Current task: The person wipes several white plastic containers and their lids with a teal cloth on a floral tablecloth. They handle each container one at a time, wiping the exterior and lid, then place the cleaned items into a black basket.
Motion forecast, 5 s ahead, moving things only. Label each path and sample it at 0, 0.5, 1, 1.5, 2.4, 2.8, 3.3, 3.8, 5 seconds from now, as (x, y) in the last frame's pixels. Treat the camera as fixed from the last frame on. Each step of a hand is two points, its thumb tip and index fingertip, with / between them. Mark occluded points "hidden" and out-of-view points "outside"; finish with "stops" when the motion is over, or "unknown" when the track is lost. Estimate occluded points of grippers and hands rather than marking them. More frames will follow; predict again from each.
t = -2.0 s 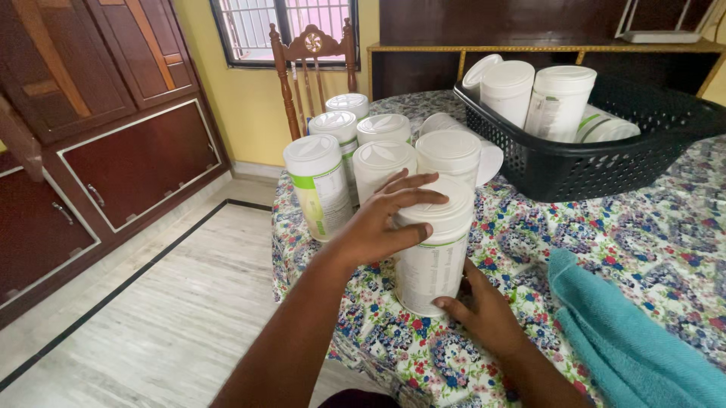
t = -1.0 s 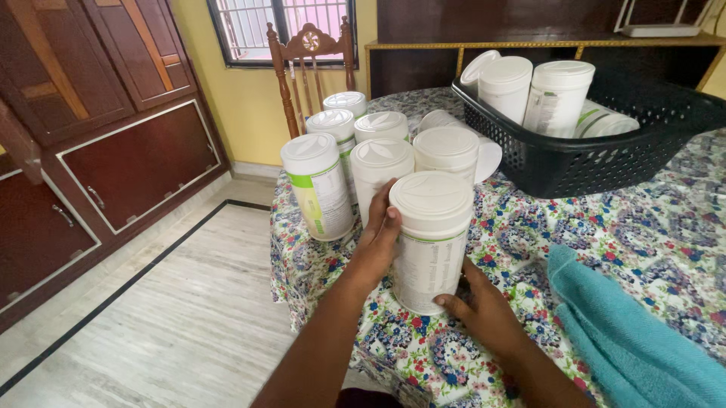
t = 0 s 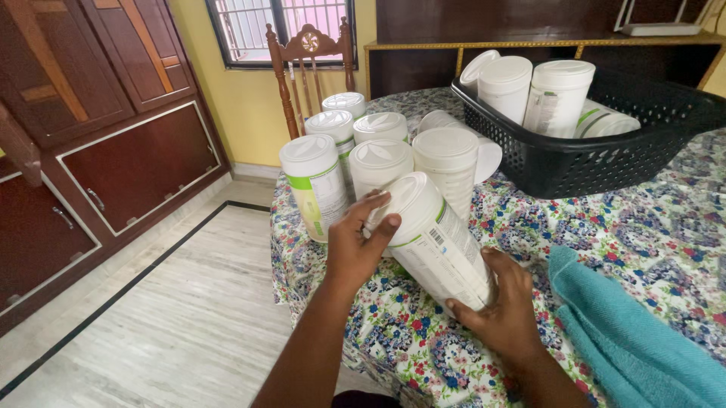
white container with green and cream label: (437, 245) (438, 247) (441, 249) (443, 249) (444, 251) (463, 238) (461, 214) (469, 221) (469, 221)
white container with printed label: (557, 102) (557, 102) (557, 102) (557, 102) (557, 102) (557, 102) (557, 102) (557, 102) (665, 92)
round white screw lid: (565, 70) (565, 70) (565, 70) (565, 70) (565, 70) (565, 70) (565, 70) (565, 70) outside
left hand: (395, 214)/(385, 193) (386, 207)/(373, 205) (380, 220)/(386, 203) (378, 222)/(375, 202) (413, 226)/(379, 188) (459, 209)/(422, 170) (470, 176)/(443, 132) (517, 135)/(475, 108) (548, 95)/(512, 59)
right hand: (453, 306)/(485, 253) (457, 302)/(486, 258) (461, 306)/(489, 255) (471, 300)/(494, 252) (494, 282)/(492, 256) (499, 272)/(510, 246) (508, 224)/(504, 207) (563, 104)/(577, 69) outside

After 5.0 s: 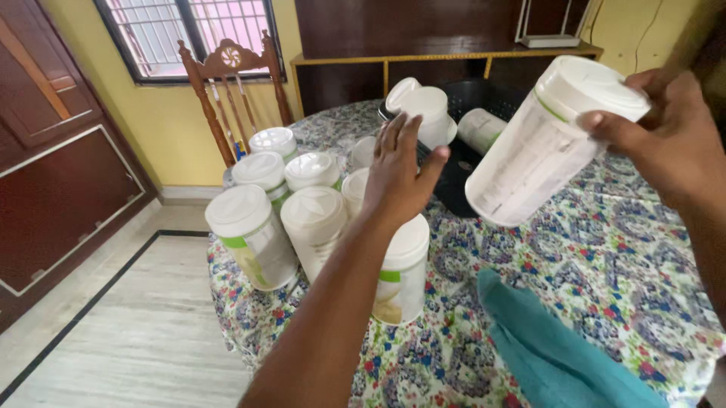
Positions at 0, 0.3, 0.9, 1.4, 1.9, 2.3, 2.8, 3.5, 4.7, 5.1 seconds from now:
white container with green and cream label: (399, 275) (399, 275) (399, 275) (399, 275) (399, 275) (399, 275) (399, 275) (399, 275) (379, 15) (313, 113)
white container with printed label: (542, 147) (524, 282) (512, 286) (539, 290) (544, 277) (547, 284) (529, 260) (472, 238) stops
round white screw lid: (594, 88) (553, 224) (535, 254) (599, 280) (586, 259) (602, 268) (621, 233) (553, 291) (514, 270) (514, 270)
teal cloth: (561, 357) (561, 357) (651, 277) (643, 255) stops
left hand: (449, 160)/(417, 122) (556, 309)/(482, 222) (533, 328)/(484, 247) (556, 337)/(544, 250) (556, 327)/(536, 236) (569, 329)/(550, 246) (557, 298)/(505, 228) (514, 305)/(486, 265) (278, 124)/(248, 82) (261, 169)/(234, 147)
right hand: (587, 123)/(630, 95) (585, 253)/(587, 210) (654, 248)/(670, 216) (589, 282)/(579, 238) (648, 295)/(608, 291) (639, 258)/(639, 296) (620, 291)/(641, 180) (554, 324)/(566, 259) (398, 59)/outside (336, 128)/(309, 96)

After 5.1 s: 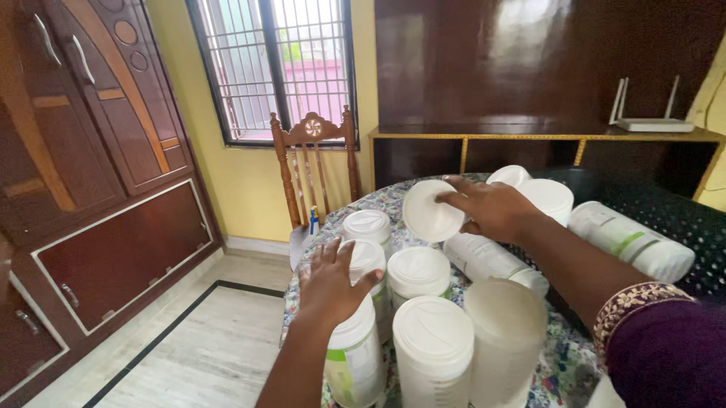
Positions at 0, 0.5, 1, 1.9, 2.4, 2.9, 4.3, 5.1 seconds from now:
white container with green and cream label: (438, 213) (416, 234) (391, 240) hidden hidden hidden hidden hidden
left hand: (379, 274)/(347, 242) (373, 275)/(356, 246) (364, 265)/(357, 242) (423, 298)/(416, 281) outside outside outside outside
right hand: (464, 232)/(438, 197) (443, 234)/(418, 231) (457, 236)/(442, 236) (557, 286)/(543, 263) outside outside outside outside

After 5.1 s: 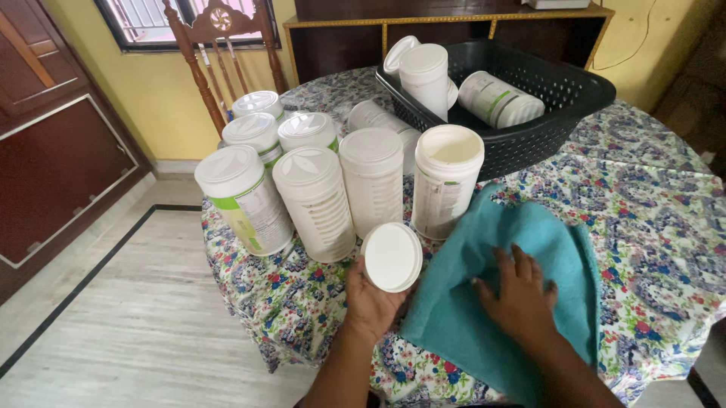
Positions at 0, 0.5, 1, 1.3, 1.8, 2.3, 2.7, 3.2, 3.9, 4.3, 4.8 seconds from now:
round white screw lid: (391, 257) (402, 256) (396, 268) (395, 265) (388, 271) (388, 277) (388, 280) (390, 282) (389, 284) (379, 282) (386, 284)
teal cloth: (510, 295) (570, 295) (605, 274) (582, 274) (564, 280) (514, 307) (505, 314) (527, 312) (597, 323) (486, 340) (477, 329)
left hand: (361, 257)/(390, 241) (373, 258)/(401, 241) (362, 254)/(393, 242) (379, 257)/(388, 234) (366, 264)/(373, 239) (368, 268)/(378, 240) (361, 266)/(387, 246) (364, 266)/(388, 245) (362, 267)/(384, 246) (359, 268)/(382, 246) (360, 264)/(387, 249)
right hand: (475, 282)/(493, 253) (579, 320)/(567, 272) (486, 246)/(489, 226) (467, 264)/(470, 257) (463, 270)/(468, 254) (426, 302)/(428, 298) (395, 306)/(403, 277) (420, 311)/(434, 273) (523, 330)/(535, 318) (388, 301)/(393, 279) (393, 309)/(391, 306)

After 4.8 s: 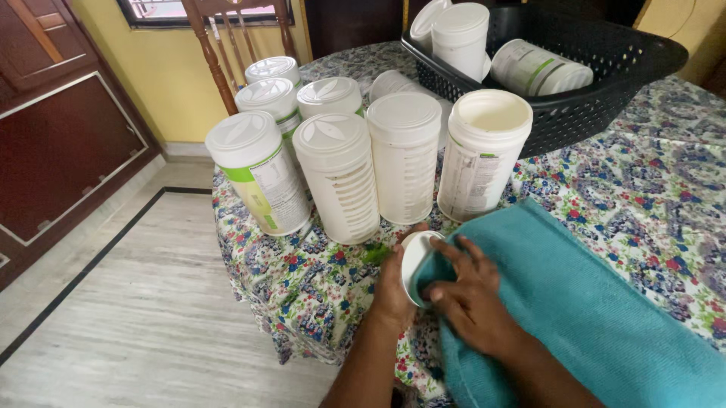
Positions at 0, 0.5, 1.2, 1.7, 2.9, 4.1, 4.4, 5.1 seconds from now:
right hand: (432, 294)/(428, 290) (426, 298)/(411, 279) (426, 289)/(424, 261) (420, 308)/(416, 275) (427, 294)/(425, 287) (422, 318)/(407, 288) (423, 295)/(427, 261) (425, 295)/(424, 263)

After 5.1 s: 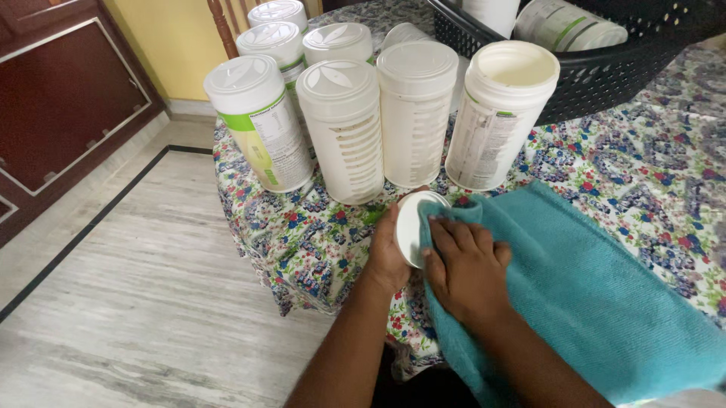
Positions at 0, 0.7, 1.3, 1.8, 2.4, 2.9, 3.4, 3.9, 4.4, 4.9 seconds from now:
round white screw lid: (417, 228) (420, 232) (463, 255) (439, 245) (522, 284) (506, 280) (470, 268) (434, 256) (453, 290) (441, 272)
teal cloth: (567, 297) (576, 311) (614, 349) (586, 359) (598, 348) (605, 357) (584, 345) (579, 338) (575, 356) (564, 371)
left hand: (388, 202)/(426, 190) (399, 216)/(418, 191) (418, 238)/(418, 213) (409, 261)/(452, 249) (495, 309)/(522, 284) (476, 299)/(516, 276) (409, 282)/(499, 260) (359, 276)/(444, 252) (383, 276)/(434, 252) (375, 272)/(424, 243)
right hand: (428, 260)/(430, 228) (434, 251)/(437, 228) (515, 274)/(500, 251) (456, 310)/(458, 268) (547, 272)/(525, 226) (527, 282)/(508, 232) (482, 312)/(467, 269) (458, 344)/(435, 318) (534, 314)/(522, 324) (585, 279)/(562, 256)

